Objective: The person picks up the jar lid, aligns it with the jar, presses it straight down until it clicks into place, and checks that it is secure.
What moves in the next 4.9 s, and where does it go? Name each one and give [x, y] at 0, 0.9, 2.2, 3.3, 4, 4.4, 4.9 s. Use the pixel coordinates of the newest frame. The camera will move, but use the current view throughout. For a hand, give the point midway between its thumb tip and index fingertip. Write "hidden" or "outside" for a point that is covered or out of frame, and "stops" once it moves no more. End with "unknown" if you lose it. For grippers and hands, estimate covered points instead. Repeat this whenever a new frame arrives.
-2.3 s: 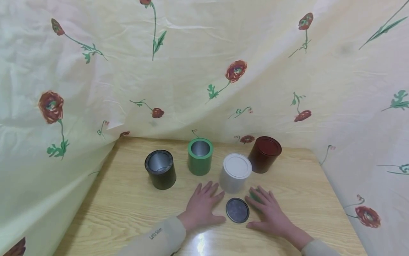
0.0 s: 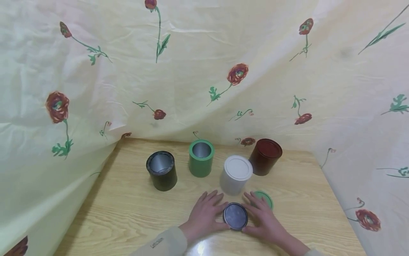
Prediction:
black jar lid: [235, 216] [237, 207] [222, 177] [188, 164] [173, 160] [165, 156] [160, 154]
left hand: [236, 215] [236, 206] [221, 176] [187, 166] [171, 160] [163, 157] [158, 154]
right hand: [247, 218] [250, 208] [236, 177] [203, 166] [188, 160] [179, 156] [174, 153]

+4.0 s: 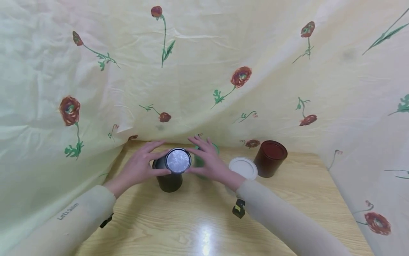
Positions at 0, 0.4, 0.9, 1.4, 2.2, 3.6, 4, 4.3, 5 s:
black jar lid: [178, 161] [170, 157] [166, 155] [166, 158] [165, 163] stops
left hand: [177, 161] [168, 159] [163, 156] [164, 158] [164, 164] [165, 163] [167, 163] stops
right hand: [192, 161] [184, 157] [179, 154] [179, 157] [178, 163] stops

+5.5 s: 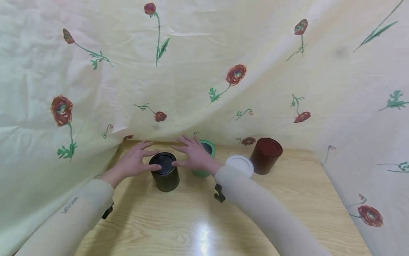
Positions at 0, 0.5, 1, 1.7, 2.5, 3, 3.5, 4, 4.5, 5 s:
left hand: [166, 159] [182, 154] [202, 152] [226, 159] [230, 186] [238, 204] [247, 214] [255, 214] [259, 215] [260, 214]
right hand: [179, 155] [195, 151] [217, 151] [249, 156] [275, 175] [278, 188] [278, 195] [279, 198] [278, 201] [278, 203]

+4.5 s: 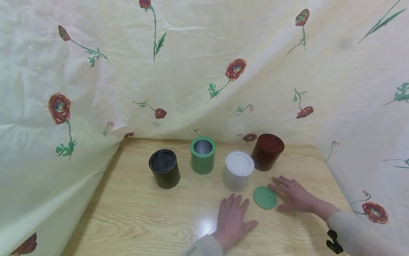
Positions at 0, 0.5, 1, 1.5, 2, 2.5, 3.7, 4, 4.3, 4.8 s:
green jar lid: [265, 198] [264, 198] [262, 202] [259, 206] [259, 207] [257, 210] [255, 212] [253, 211] [252, 208] [252, 200]
left hand: [259, 211] [260, 211] [261, 212] [260, 211] [259, 211] [258, 211] [257, 213] [255, 211] [254, 208] [253, 200]
right hand: [279, 198] [279, 200] [277, 204] [275, 207] [274, 208] [270, 210] [267, 212] [266, 210] [266, 208] [266, 198]

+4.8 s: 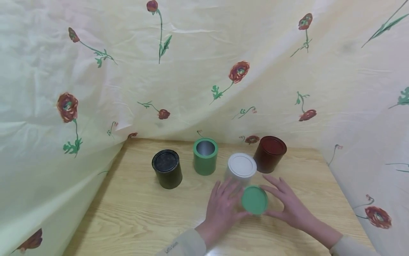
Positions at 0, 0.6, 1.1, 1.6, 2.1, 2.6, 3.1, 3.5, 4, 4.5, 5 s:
green jar lid: [254, 201] [251, 181] [242, 167] [234, 159] [223, 151] [211, 144] [206, 141] [206, 139] [207, 141] [206, 143] [206, 145]
left hand: [255, 201] [249, 181] [241, 168] [233, 159] [222, 153] [210, 145] [205, 141] [206, 140] [207, 140] [207, 142] [207, 145]
right hand: [268, 200] [264, 180] [258, 167] [248, 159] [238, 152] [225, 145] [219, 140] [219, 139] [220, 141] [218, 143] [218, 145]

